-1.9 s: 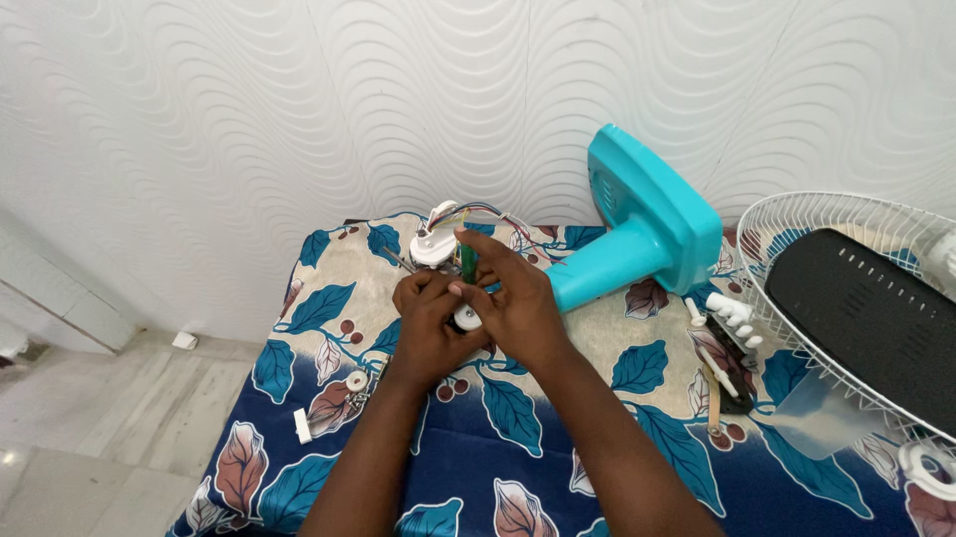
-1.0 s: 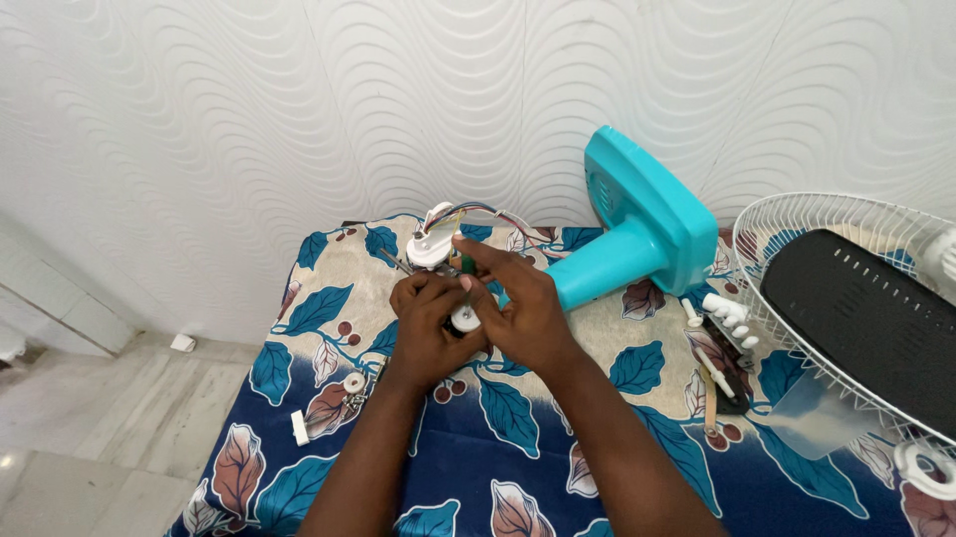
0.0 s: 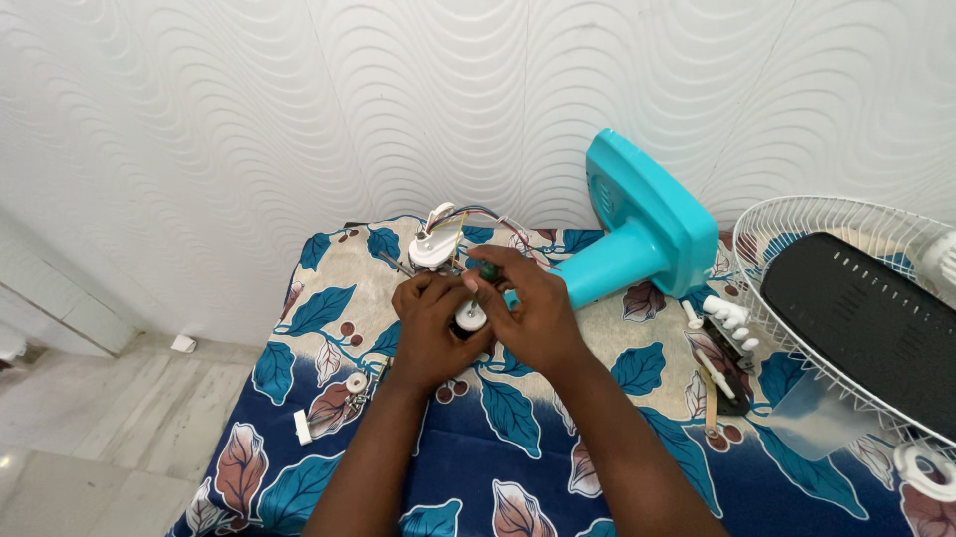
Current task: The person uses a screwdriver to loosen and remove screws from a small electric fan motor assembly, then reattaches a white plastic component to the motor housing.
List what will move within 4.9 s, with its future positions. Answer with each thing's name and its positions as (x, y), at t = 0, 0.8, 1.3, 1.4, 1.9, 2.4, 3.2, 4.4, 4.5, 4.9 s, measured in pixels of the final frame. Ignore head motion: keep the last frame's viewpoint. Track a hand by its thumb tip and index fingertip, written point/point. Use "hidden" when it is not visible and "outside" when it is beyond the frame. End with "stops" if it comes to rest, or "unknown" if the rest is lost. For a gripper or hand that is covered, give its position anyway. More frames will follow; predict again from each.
green-handled screwdriver: (485, 277) (496, 323) (483, 324) (483, 325) (479, 327) (475, 330) (476, 336) (525, 338) stops
fan motor assembly with wires and white bracket: (453, 292) (456, 292) (453, 293) (454, 294) (455, 297) (442, 292) (402, 286) (461, 301) stops
left hand: (492, 327)/(484, 286) (498, 327)/(485, 298) (493, 326)/(483, 300) (493, 321)/(484, 299) (492, 327)/(484, 304) (486, 327)/(472, 292) (373, 276)/(400, 277) (499, 334)/(487, 302) (500, 336)/(488, 304) (492, 340)/(496, 306)
right hand: (469, 283)/(474, 253) (499, 334)/(498, 331) (497, 348)/(486, 326) (492, 351)/(484, 320) (486, 376)/(487, 332) (474, 342)/(474, 315) (468, 341)/(466, 322) (511, 334)/(513, 326) (516, 333)/(519, 328) (522, 334)/(525, 333)

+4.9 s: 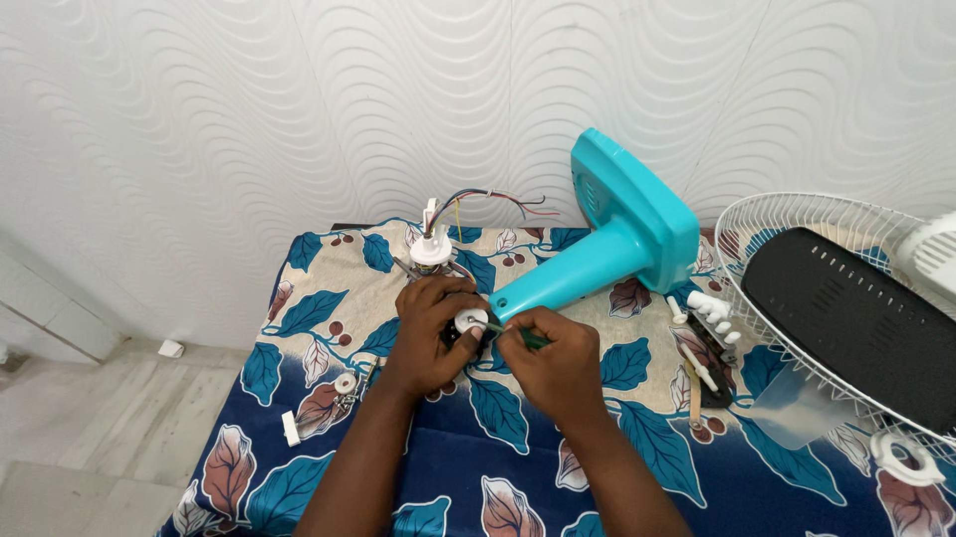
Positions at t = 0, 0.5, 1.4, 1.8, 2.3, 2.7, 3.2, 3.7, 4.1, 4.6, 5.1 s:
green-handled screwdriver: (515, 333) (511, 329) (511, 334) (514, 331) (515, 330) (513, 327) (514, 330) (517, 281) (501, 248) (489, 272) (487, 274)
left hand: (479, 338)/(483, 305) (488, 336)/(481, 306) (491, 338)/(485, 311) (493, 341)/(487, 310) (493, 338)/(487, 315) (492, 340)/(487, 313) (490, 334)/(485, 309) (493, 328)/(480, 303) (503, 337)/(483, 305) stops
right hand: (508, 331)/(511, 330) (507, 335)/(504, 333) (499, 339)/(496, 333) (507, 347)/(504, 334) (510, 342)/(502, 330) (509, 337)/(502, 327) (504, 339)/(494, 332) (516, 301)/(512, 277) (498, 261)/(502, 252) (486, 285)/(487, 269) (480, 285)/(484, 268)

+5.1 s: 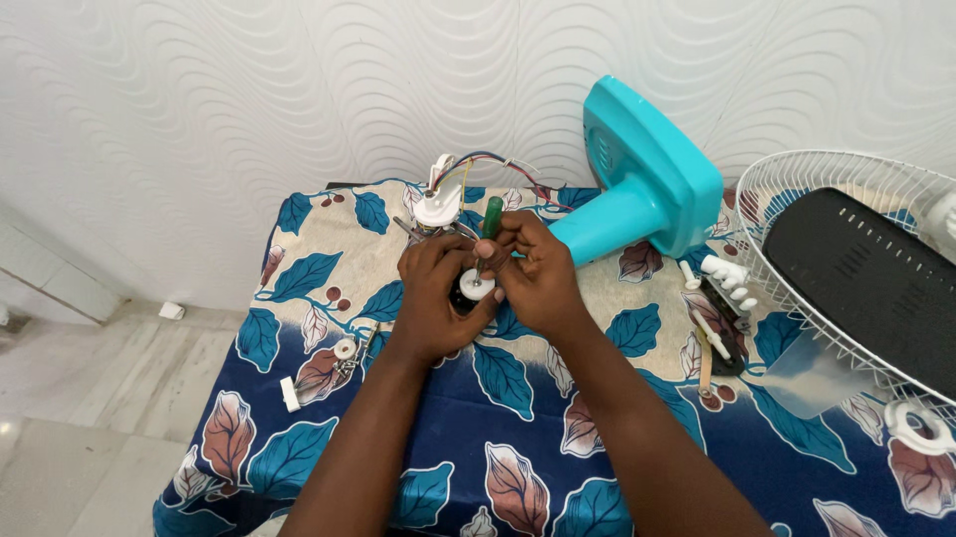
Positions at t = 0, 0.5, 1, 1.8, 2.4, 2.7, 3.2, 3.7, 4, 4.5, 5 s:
green-handled screwdriver: (488, 234) (488, 233) (490, 232) (478, 241) (491, 243) (487, 243) (494, 238) (488, 245) (494, 242) (508, 237) (517, 243)
left hand: (499, 299)/(481, 260) (499, 297)/(481, 262) (498, 297)/(481, 261) (499, 299)/(481, 251) (497, 301)/(482, 254) (498, 303)/(482, 254) (498, 305)/(483, 263) (497, 305)/(485, 259) (495, 301)/(481, 254) (475, 308)/(482, 260) (467, 301)/(483, 261)
right hand: (481, 246)/(485, 228) (482, 244)/(484, 230) (483, 244)/(487, 229) (476, 249)/(466, 230) (473, 252)/(489, 199) (469, 254)/(482, 200) (484, 247)/(493, 200) (469, 261)/(483, 204) (476, 254)/(489, 200) (495, 237)/(507, 187) (504, 237)/(517, 188)

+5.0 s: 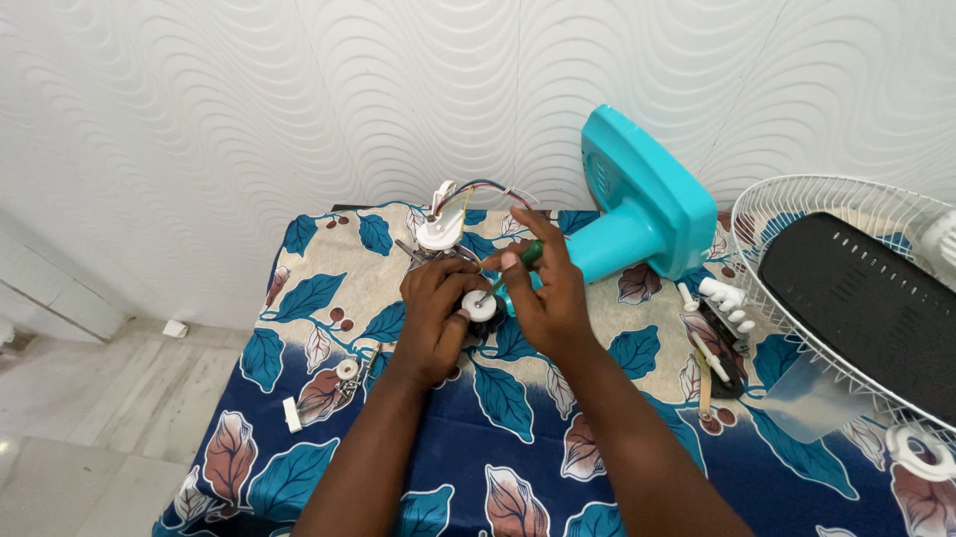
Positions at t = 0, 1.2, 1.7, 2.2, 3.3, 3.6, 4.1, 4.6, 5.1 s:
green-handled screwdriver: (517, 265) (530, 262) (533, 270) (505, 297) hidden hidden hidden (532, 278) (545, 304)
left hand: (468, 322)/(483, 282) (499, 320)/(480, 288) (467, 323)/(471, 281) (439, 288)/(437, 266) (434, 265)/(420, 249) (426, 259)/(417, 246) (439, 263)/(419, 243) (430, 260)/(419, 246) (430, 261)/(422, 244)
right hand: (504, 259)/(516, 212) (525, 251)/(534, 216) (506, 273)/(502, 251) (466, 325)/(472, 278) (467, 332)/(479, 265) (459, 311)/(485, 248) (452, 314)/(483, 262) (474, 279)/(503, 241) (549, 237)/(538, 244)

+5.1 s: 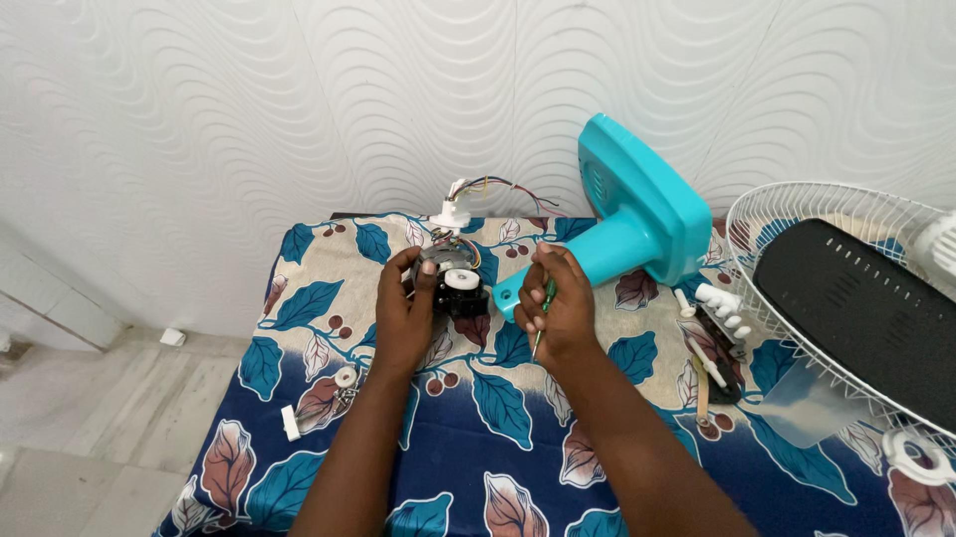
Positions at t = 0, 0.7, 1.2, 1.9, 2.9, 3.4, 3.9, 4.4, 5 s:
green-handled screwdriver: (544, 310) (539, 313) (535, 323) (506, 297) (510, 291) (498, 303) (504, 283) (503, 288) (503, 295)
turquoise fan stand: (635, 218) (635, 218) (635, 218) (635, 218) (651, 224) stops
left hand: (429, 268)/(421, 251) (429, 268)/(422, 252) (430, 268)/(420, 253) (430, 268)/(417, 253) (436, 269)/(428, 264) (438, 270)/(424, 267) (438, 273)/(425, 264) (439, 276)/(419, 275) (413, 265)/(369, 251)
right hand: (547, 244)/(536, 251) (531, 258)/(517, 254) (519, 261)/(517, 266) (480, 291)/(488, 289) (490, 289)/(493, 273) (444, 326)/(480, 284) (446, 321)/(493, 257) (453, 323)/(494, 255) (457, 309)/(484, 282)

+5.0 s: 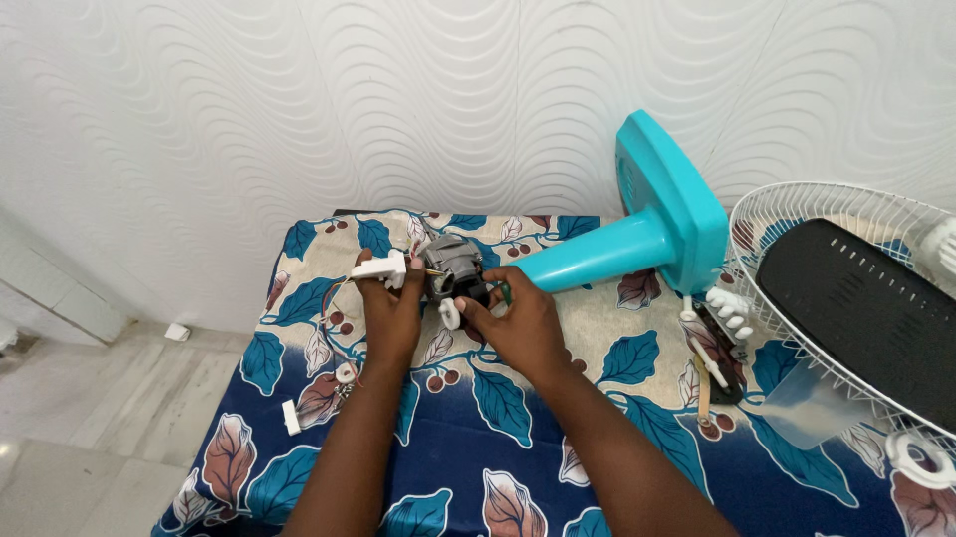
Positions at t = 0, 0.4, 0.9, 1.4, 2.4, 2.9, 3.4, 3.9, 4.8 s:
left hand: (416, 263)/(372, 248) (418, 262)/(370, 247) (439, 291)/(417, 285) (423, 350)/(410, 322) (308, 362)/(306, 336) (330, 385)/(329, 375) (319, 394)/(337, 381) (311, 391)/(330, 376) (316, 394)/(329, 372)
right hand: (459, 307)/(487, 281) (462, 303)/(488, 303) (463, 302)/(486, 303) (458, 309)/(488, 308) stops

